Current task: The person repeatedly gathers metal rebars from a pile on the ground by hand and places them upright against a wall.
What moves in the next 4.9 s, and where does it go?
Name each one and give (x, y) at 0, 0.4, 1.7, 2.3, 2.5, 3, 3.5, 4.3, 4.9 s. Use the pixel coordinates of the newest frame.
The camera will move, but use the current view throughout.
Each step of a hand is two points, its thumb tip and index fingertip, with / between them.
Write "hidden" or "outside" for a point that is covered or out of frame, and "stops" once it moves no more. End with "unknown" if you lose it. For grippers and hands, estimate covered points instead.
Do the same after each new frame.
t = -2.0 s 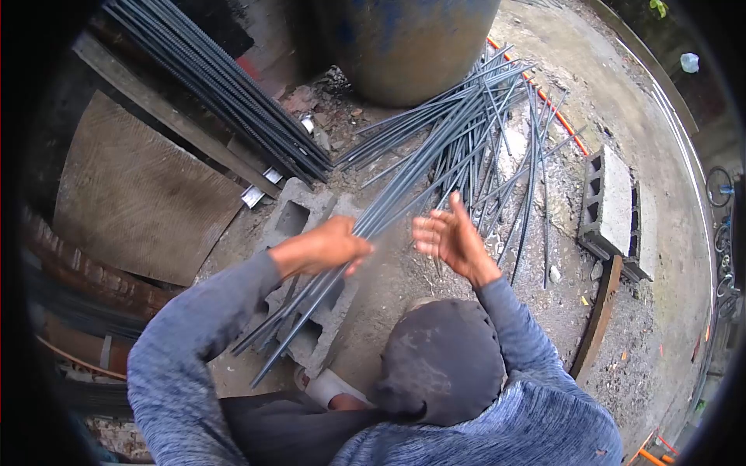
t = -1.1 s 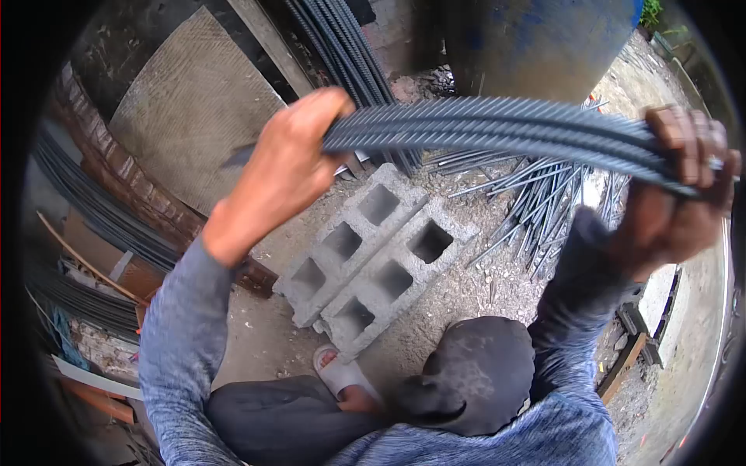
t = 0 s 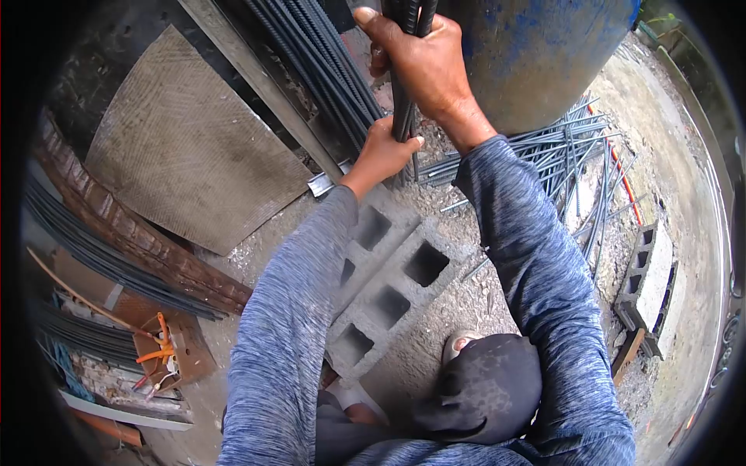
bundle of steel rebars: (404, 91) (372, 87) (311, 47) (319, 52) (325, 56) (343, 76) hidden hidden hidden
bundle of steel rebars: (604, 200) (604, 200) (604, 200) (604, 200) (604, 200) (604, 200) (604, 200) (606, 241) (601, 246)
left hand: (419, 140)/(410, 137) (402, 125)/(398, 127) (331, 83)/(305, 60) (322, 69)/(316, 78) (323, 72)/(315, 74) (328, 95)/(315, 67) (379, 186)/(384, 145) (383, 224)/(383, 192) (394, 227)/(391, 199)
right hand: (370, 50)/(378, 50) (314, 24)/(331, 43) (328, 49)/(331, 40) (324, 56)/(329, 47) (333, 66)/(340, 56) (356, 106)/(369, 80) (516, 233)/(539, 213) (578, 235)/(594, 256) (571, 243)/(590, 254)

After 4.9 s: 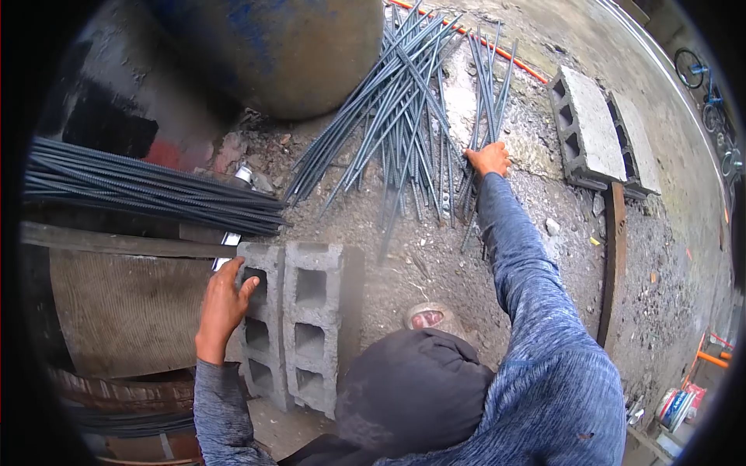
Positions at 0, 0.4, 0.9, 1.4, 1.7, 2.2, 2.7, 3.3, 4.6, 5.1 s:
bundle of steel rebars: (487, 142) (492, 147) (504, 159) (538, 196) (488, 188) (410, 262) (442, 235) (395, 181) (213, 89) (174, 128)
left hand: (254, 282)/(240, 260) (248, 285)/(234, 264) (275, 263)/(268, 243) (318, 269)/(310, 245) (394, 258)/(376, 237) (407, 278)/(405, 294) (425, 311)/(411, 309) (408, 235)/(388, 224) (208, 205)/(193, 189) (207, 347)/(200, 339)
right hand: (472, 153)/(501, 149) (475, 154)/(492, 151) (496, 167)/(497, 170) (525, 199)/(530, 207) (480, 179)/(484, 186) (406, 243)/(404, 246) (461, 172)/(449, 187) outside/(347, 20) (174, 61)/(178, 47) (130, 138)/(147, 131)

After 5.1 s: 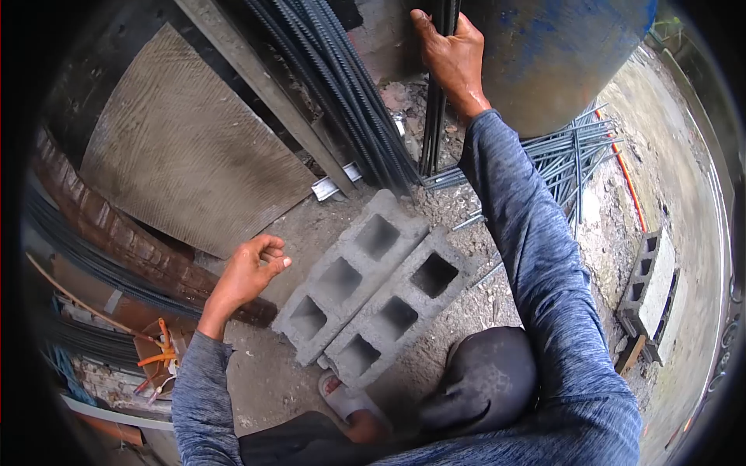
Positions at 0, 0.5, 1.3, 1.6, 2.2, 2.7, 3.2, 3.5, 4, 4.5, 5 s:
bundle of steel rebars: (443, 52) (423, 51) (354, 17) (358, 31) (377, 77) hidden hidden hidden hidden hidden hidden
left hand: (288, 262)/(279, 247) (272, 254)/(265, 243) (291, 256)/(281, 243) (298, 262)/(289, 247) (315, 273)/(309, 255) (329, 274)/(324, 256) (316, 285)/(311, 272) (316, 292)/(307, 278) (317, 293)/(309, 278) (322, 288)/(311, 278) (322, 289)/(309, 280)
right hand: (413, 17)/(425, 29) (410, 59)/(414, 52) (331, 7)/(354, 18) (336, 19)/(354, 20) (468, 157)/(473, 170) (497, 155)/(495, 167) (492, 148)/(490, 158) (489, 146)/(490, 156) (489, 150)/(490, 152) (493, 148)/(493, 153) (499, 149)/(495, 153)

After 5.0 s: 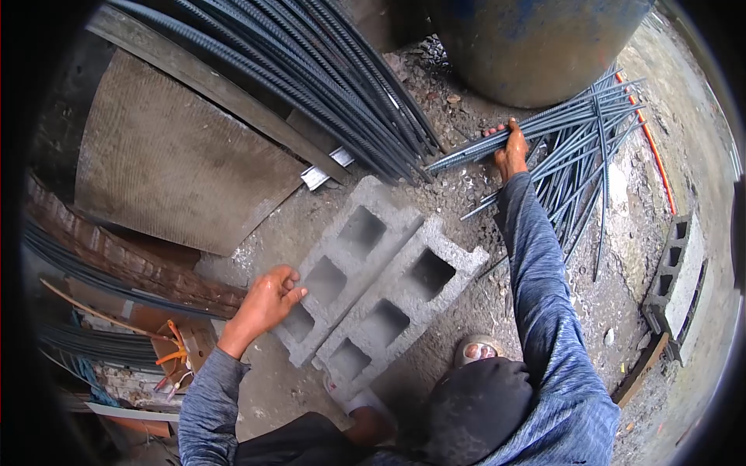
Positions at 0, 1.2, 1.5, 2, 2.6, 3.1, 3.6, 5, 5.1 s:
bundle of steel rebars: (522, 129) (528, 142) (529, 142) (530, 143) stops
single steel rebar: (274, 77) (263, 79) (298, 70) (337, 53) (331, 43) (347, 31) (330, 8) (339, 13) hidden
left hand: (304, 293)/(292, 283) (318, 103)/(313, 109) (340, 90)/(338, 91) (345, 40)/(336, 58) (347, 49)/(348, 53) (343, 6)/(355, 33) outside (381, 27)/(360, 23) (359, 27)/(350, 10)
right hand: (510, 118)/(505, 124) (527, 126)/(518, 137) (526, 127)/(517, 138) (526, 130)/(517, 140) (527, 130)/(518, 142) (529, 129)/(516, 138) (528, 132)/(520, 143) stops

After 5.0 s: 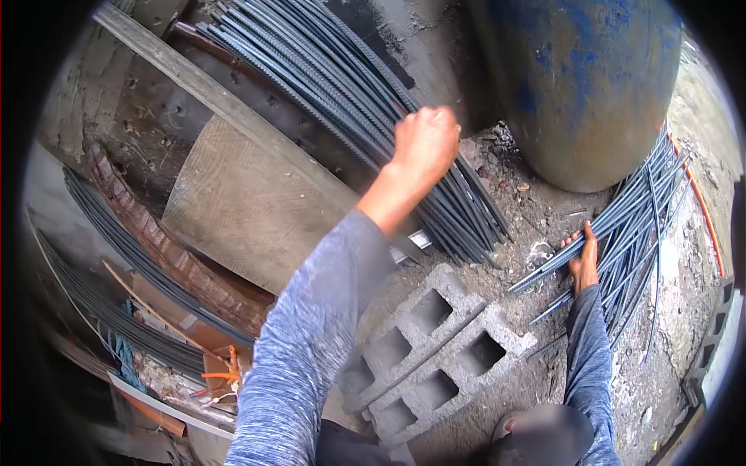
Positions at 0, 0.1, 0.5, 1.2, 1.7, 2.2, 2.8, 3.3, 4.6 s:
bundle of steel rebars: (589, 236) (590, 235) (590, 237) (614, 257) (616, 355) (546, 385) (448, 418) outside (496, 160)
left hand: (457, 135)/(440, 129) (439, 130)/(431, 112) (425, 145)/(429, 114) (466, 329)/(463, 303) (596, 397)/(574, 417) (459, 458)/(446, 456) (298, 445)/(290, 429) (390, 417)/(379, 404) (519, 219)/(509, 211)
right hand: (587, 218)/(580, 233) (588, 219)/(581, 233) (589, 222)/(581, 233) (619, 229)/(616, 240) (620, 331)/(611, 342) (609, 362)/(565, 362) (534, 366)/(506, 379) unknown

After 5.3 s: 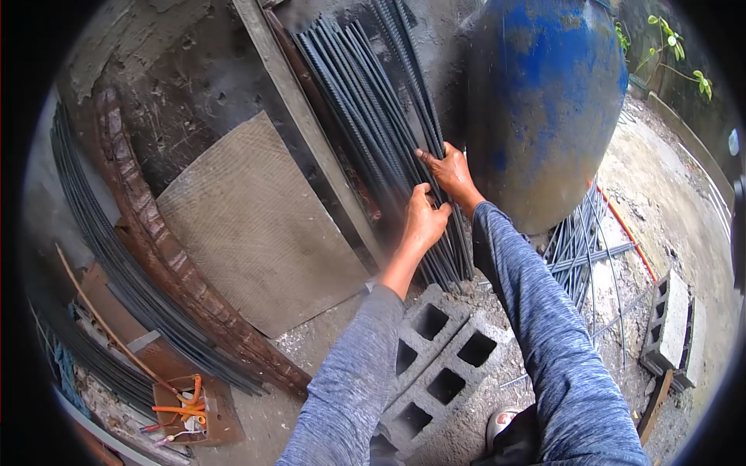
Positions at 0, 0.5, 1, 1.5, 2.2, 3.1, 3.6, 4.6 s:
bundle of steel rebars: (436, 146) (416, 168) hidden hidden hidden hidden hidden hidden
small bunch of steel rebars: hidden hidden hidden (608, 322) (608, 322) (591, 331) (585, 331) (549, 346)
left hand: (448, 204)/(425, 186) (425, 207)/(401, 189) (441, 193)/(422, 176) (496, 240)/(482, 220) (491, 279)/(479, 264) (497, 291)/(487, 275) (557, 338)/(549, 322) (542, 379)/(531, 384)
right hand: (416, 152)/(434, 153) (405, 169)/(434, 159) (471, 228)/(490, 223) (614, 351)/(614, 358) (614, 336)/(621, 337) (592, 340)/(591, 344) (582, 338)/(579, 340) (577, 308)/(555, 312)

